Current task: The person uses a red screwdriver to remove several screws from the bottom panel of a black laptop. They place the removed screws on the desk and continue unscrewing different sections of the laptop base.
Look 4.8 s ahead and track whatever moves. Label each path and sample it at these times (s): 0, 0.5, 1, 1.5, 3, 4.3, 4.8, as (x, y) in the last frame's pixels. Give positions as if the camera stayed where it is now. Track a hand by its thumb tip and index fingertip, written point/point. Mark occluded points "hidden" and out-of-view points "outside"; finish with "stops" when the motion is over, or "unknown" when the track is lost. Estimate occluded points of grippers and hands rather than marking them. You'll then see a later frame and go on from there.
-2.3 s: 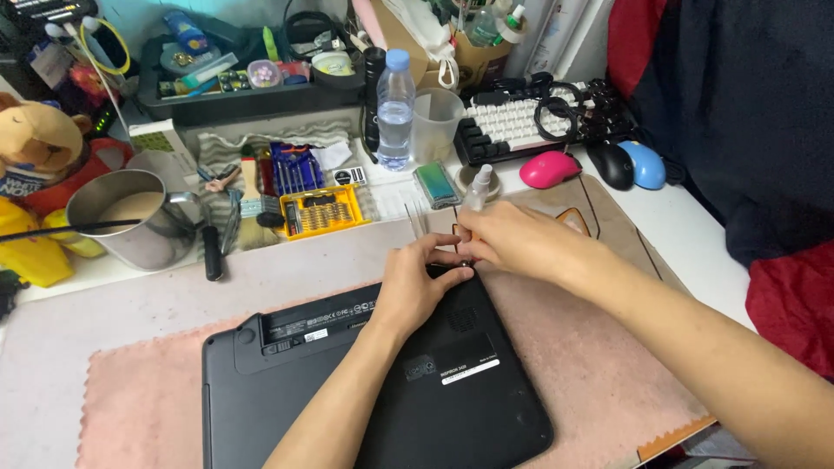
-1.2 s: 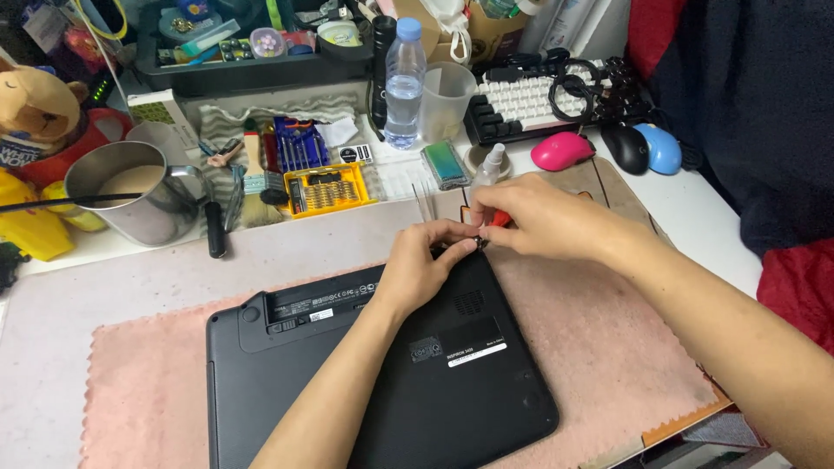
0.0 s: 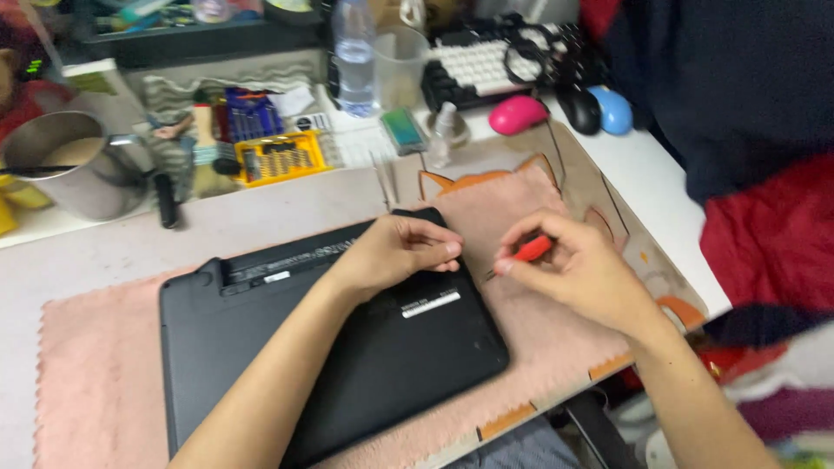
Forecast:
red screwdriver: (525, 253) (506, 300) hidden hidden (489, 313) hidden (490, 315)
small shiny black magnet with screws: hidden (467, 272) hidden hidden hidden (462, 306) (464, 307)
left hand: (458, 253)/(461, 242) (462, 274)/(468, 253) (461, 304)/(474, 288) (461, 322)/(472, 298) (461, 323)/(470, 303) (462, 322)/(477, 295) (466, 323)/(479, 294)
right hand: (501, 270)/(499, 238) (493, 317)/(489, 304) (472, 314)/(498, 308) (462, 314)/(483, 306) (475, 338)/(488, 314) (476, 318)/(498, 304) (494, 336)/(491, 320)

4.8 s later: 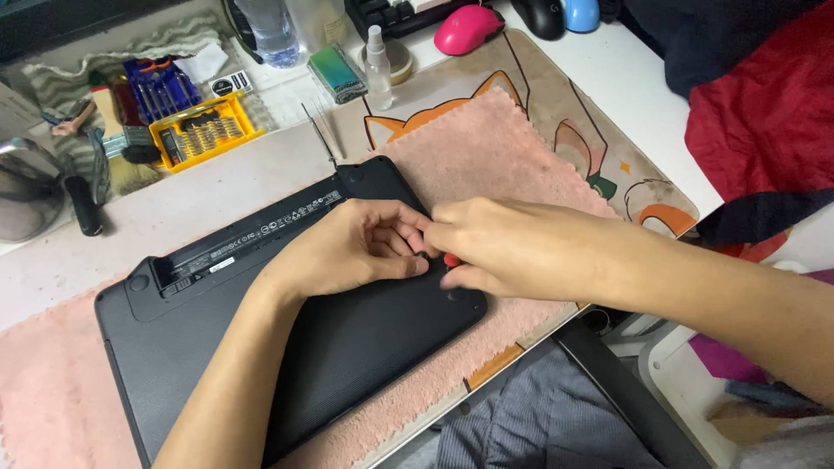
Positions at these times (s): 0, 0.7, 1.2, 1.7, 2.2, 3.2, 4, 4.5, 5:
red screwdriver: (451, 261) (497, 230) (499, 286) (488, 294) (485, 298) (478, 305) (488, 279) (486, 284) (483, 289)
small shiny black magnet with screws: (424, 257) (434, 264) (439, 249) (431, 242) (431, 247) (437, 249) (438, 242) stops
left hand: (427, 273)/(439, 240) (433, 279)/(453, 235) (442, 267)/(458, 229) (437, 258)/(445, 237) (439, 265)/(450, 243) (442, 267)/(453, 245) (444, 259)/(453, 240) (443, 254)/(439, 238) (444, 257)/(441, 241)
right hand: (459, 282)/(453, 265) (481, 244)/(488, 246) (482, 303)/(490, 300) (466, 308)/(508, 301) (481, 311)/(474, 307) (465, 333)/(494, 301) (516, 305)/(502, 315) (470, 320)/(496, 305) (457, 313)/(510, 301)

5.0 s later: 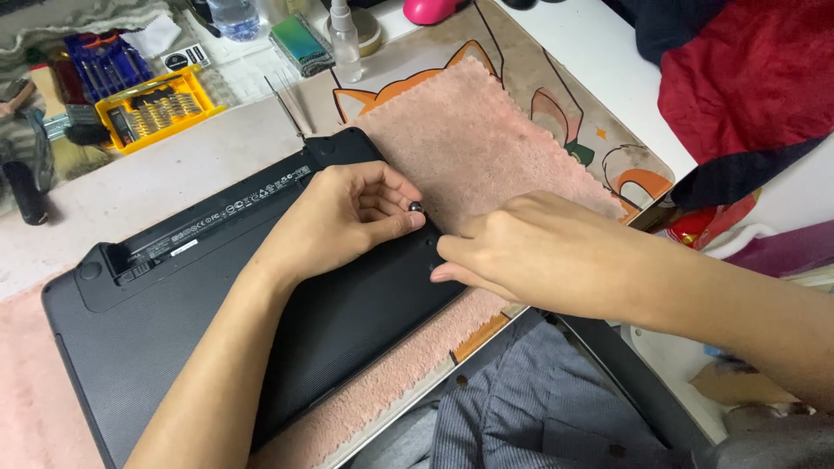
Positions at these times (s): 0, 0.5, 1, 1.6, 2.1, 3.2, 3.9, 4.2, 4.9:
red screwdriver: (467, 257) (465, 262) (467, 260) (469, 257) (508, 241) hidden (474, 278) (480, 273) (494, 264)
small shiny black magnet with screws: (416, 207) (417, 207) (439, 262) (448, 269) (461, 274) (441, 267) (440, 265) (443, 266) (447, 269)
left hand: (424, 225)/(420, 209) (423, 225)/(420, 208) (448, 284)/(451, 269) (459, 288)/(463, 272) (465, 292)/(469, 278) (449, 287)/(435, 269) (451, 287)/(432, 271) (455, 290)/(441, 273) (455, 287)/(459, 269)
right hand: (441, 283)/(495, 267) (436, 296)/(479, 265) (448, 275)/(489, 263) (464, 270)/(468, 270) (495, 258)/(505, 259) (459, 273)/(470, 269) (486, 299)/(467, 272) (462, 275)/(475, 260) (488, 275)/(488, 271)

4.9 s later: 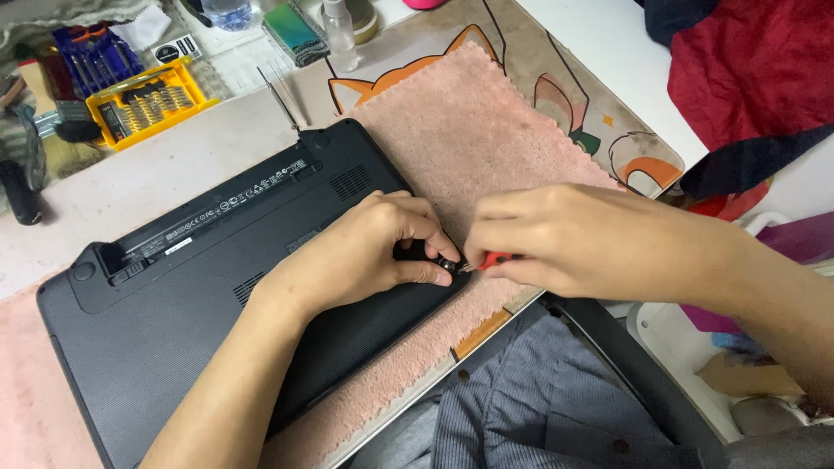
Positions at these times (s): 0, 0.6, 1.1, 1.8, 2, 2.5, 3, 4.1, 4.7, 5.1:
red screwdriver: (495, 259) (503, 257) (478, 265) (468, 265) (465, 265) (468, 263) (470, 261) (361, 267) outside outside
small shiny black magnet with screws: (447, 264) (451, 266) (452, 268) (452, 266) (452, 265) (453, 266) (455, 266) (220, 344) outside outside
left hand: (455, 283)/(459, 264) (457, 284)/(461, 266) (456, 286)/(469, 267) (456, 283)/(451, 276) (458, 284)/(457, 272) (458, 282)/(452, 274) (455, 281)/(454, 272) (232, 360)/(229, 340) outside outside
right hand: (489, 270)/(490, 267) (495, 269)/(484, 267) (483, 270)/(484, 268) (469, 278)/(457, 270) (472, 303)/(441, 252) (446, 299)/(462, 259) (477, 270)/(456, 267) (337, 276)/(332, 267) outside outside

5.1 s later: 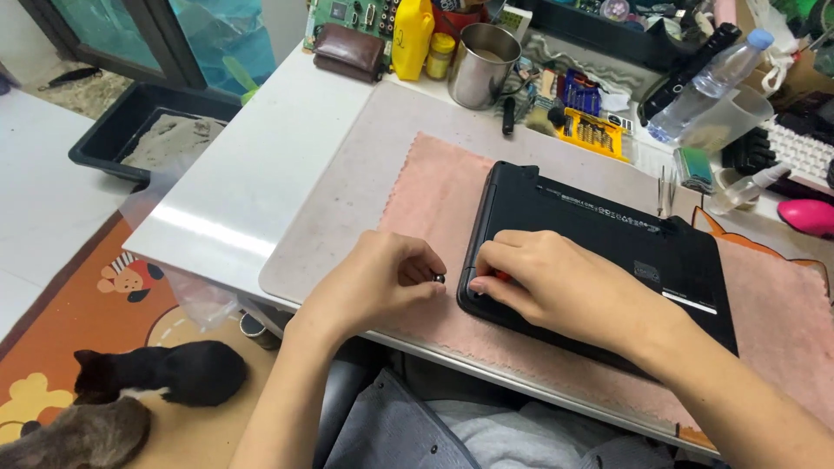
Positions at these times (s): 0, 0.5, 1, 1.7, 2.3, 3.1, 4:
red screwdriver: (500, 275) hidden hidden hidden hidden hidden (486, 286)
small shiny black magnet with screws: (439, 279) (454, 301) (443, 300) (458, 290) (449, 287) (457, 293) (460, 295)
left hand: (437, 292)/(442, 281) (453, 321)/(453, 300) (443, 315)/(447, 305) (463, 310)/(463, 292) (452, 308)/(453, 287) (451, 304)/(461, 297) (458, 309)/(461, 299)
right hand: (473, 285)/(491, 288) (472, 266)/(504, 281) (461, 268)/(499, 277) (481, 286)/(482, 286) (488, 295)/(479, 289) (471, 285)/(502, 290) (486, 292)/(485, 285)

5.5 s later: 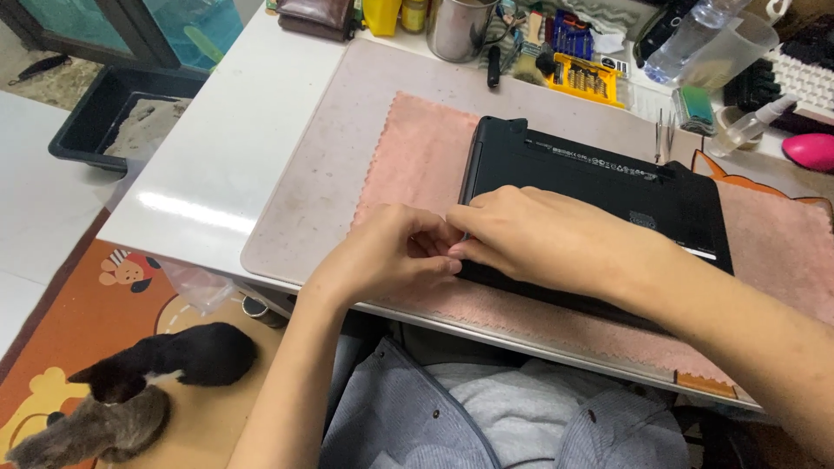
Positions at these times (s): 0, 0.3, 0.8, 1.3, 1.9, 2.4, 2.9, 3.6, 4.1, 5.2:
red screwdriver: hidden (472, 243) (530, 209) (640, 201) (581, 230) (561, 242) hidden hidden hidden hidden
small shiny black magnet with screws: hidden (461, 254) (484, 238) (522, 209) (524, 195) (524, 194) (528, 203) (526, 207) (525, 204) (518, 204)
left hand: (456, 274)/(456, 260) (460, 269)/(461, 259) (483, 251)/(496, 236) (520, 218)/(524, 207) (528, 205)/(522, 194) (530, 205)/(535, 191) (535, 212)/(539, 199) (537, 215)/(537, 204) (528, 210)/(532, 202) (524, 213)/(526, 204)
right hand: (463, 252)/(466, 245) (480, 250)/(468, 248) (514, 229)/(510, 227) (621, 217)/(626, 195) (565, 241)/(576, 229) (550, 259)/(597, 257) (543, 256)/(594, 248) (546, 248)/(576, 249) (550, 249)/(598, 244) (537, 251)/(595, 247)

